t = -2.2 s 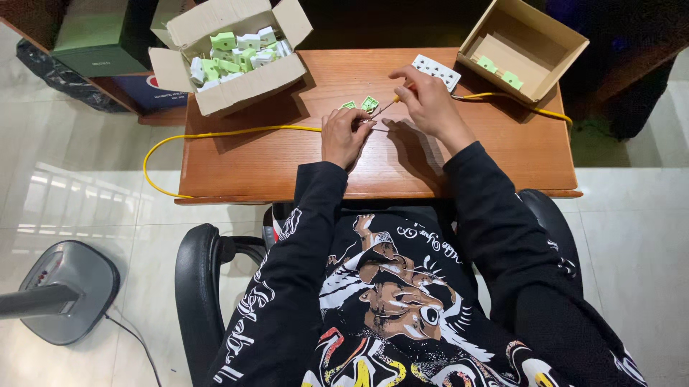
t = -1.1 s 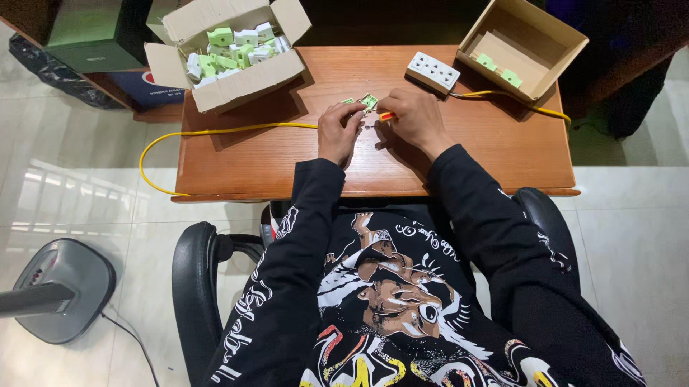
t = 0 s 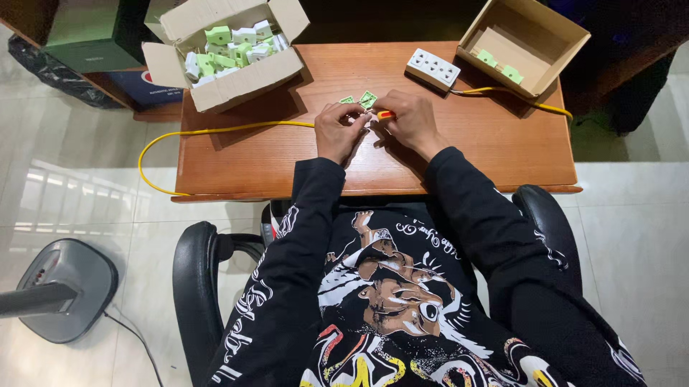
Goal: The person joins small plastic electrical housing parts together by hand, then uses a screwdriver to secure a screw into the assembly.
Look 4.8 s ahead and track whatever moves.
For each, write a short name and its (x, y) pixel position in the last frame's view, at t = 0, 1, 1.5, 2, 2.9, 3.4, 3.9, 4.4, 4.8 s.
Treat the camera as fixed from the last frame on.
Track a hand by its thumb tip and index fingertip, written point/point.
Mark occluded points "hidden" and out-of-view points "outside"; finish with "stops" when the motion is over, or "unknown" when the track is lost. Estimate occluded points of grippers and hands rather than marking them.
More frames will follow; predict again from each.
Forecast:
orange-handled screwdriver: (383, 115) (387, 85) (381, 91) (379, 95) (384, 98) (387, 99) (388, 97) (386, 95) (381, 98)
right hand: (383, 114)/(374, 111) (381, 80)/(387, 79) (373, 88)/(378, 85) (380, 94)/(384, 85) (378, 99)/(395, 88) (376, 101)/(404, 88) (375, 100)/(406, 86) (373, 97)/(406, 85) (378, 99)/(388, 87)

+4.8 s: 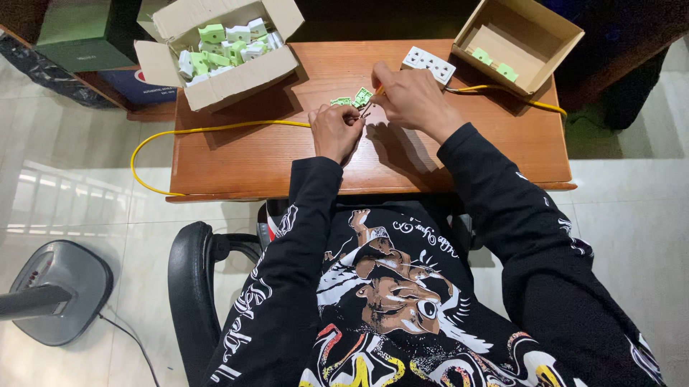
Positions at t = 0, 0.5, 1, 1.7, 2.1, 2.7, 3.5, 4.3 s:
orange-handled screwdriver: (376, 96) (375, 96) (373, 98) (366, 104) (367, 102) (361, 104) (396, 86) (392, 84)
left hand: (361, 119)/(360, 118) (361, 118)/(359, 121) (361, 116)/(356, 120) (360, 117)/(355, 118) (365, 114)/(357, 116) (361, 119)/(358, 119) (349, 116)/(356, 103) (346, 116)/(350, 109)
right hand: (372, 97)/(382, 84) (372, 98)/(386, 84) (365, 102)/(381, 87) (359, 103)/(378, 92) (362, 105)/(378, 94) (351, 110)/(364, 93) (396, 94)/(400, 89) (355, 107)/(353, 107)

